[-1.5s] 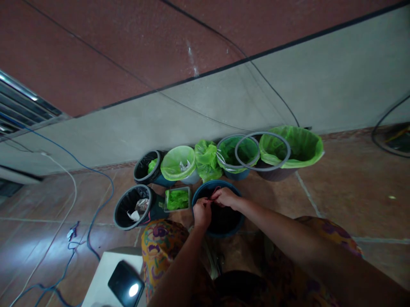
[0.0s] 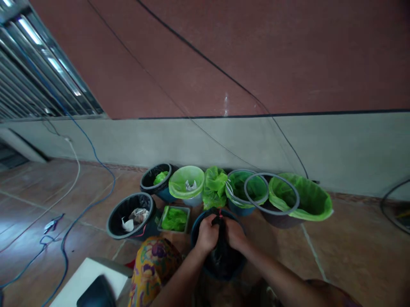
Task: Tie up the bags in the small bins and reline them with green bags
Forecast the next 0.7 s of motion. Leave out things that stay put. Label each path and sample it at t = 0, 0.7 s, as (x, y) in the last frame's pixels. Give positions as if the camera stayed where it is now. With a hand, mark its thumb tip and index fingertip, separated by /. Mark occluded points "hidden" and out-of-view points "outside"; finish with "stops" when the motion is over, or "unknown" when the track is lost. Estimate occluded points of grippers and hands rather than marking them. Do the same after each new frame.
black trash bag with red drawstring: (222, 247) (213, 180)
left hand: (216, 226)/(223, 224) (213, 158)/(218, 152)
right hand: (220, 226)/(216, 226) (222, 158)/(218, 155)

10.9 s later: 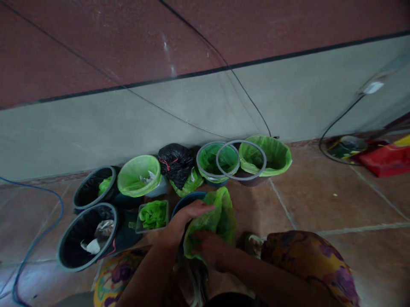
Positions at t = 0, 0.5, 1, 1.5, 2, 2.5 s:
green bin liner bag: (213, 223) (197, 229) (196, 234) stops
left hand: (214, 206)/(211, 215) (172, 203)/(174, 202) (174, 212)/(181, 208) (172, 210)/(176, 206) (188, 209)/(186, 199) (183, 200)/(184, 197)
right hand: (199, 260)/(193, 257) (218, 200)/(219, 194) (210, 207)/(207, 188) (210, 207)/(213, 206) (208, 199)/(209, 202) (208, 194)/(209, 196)

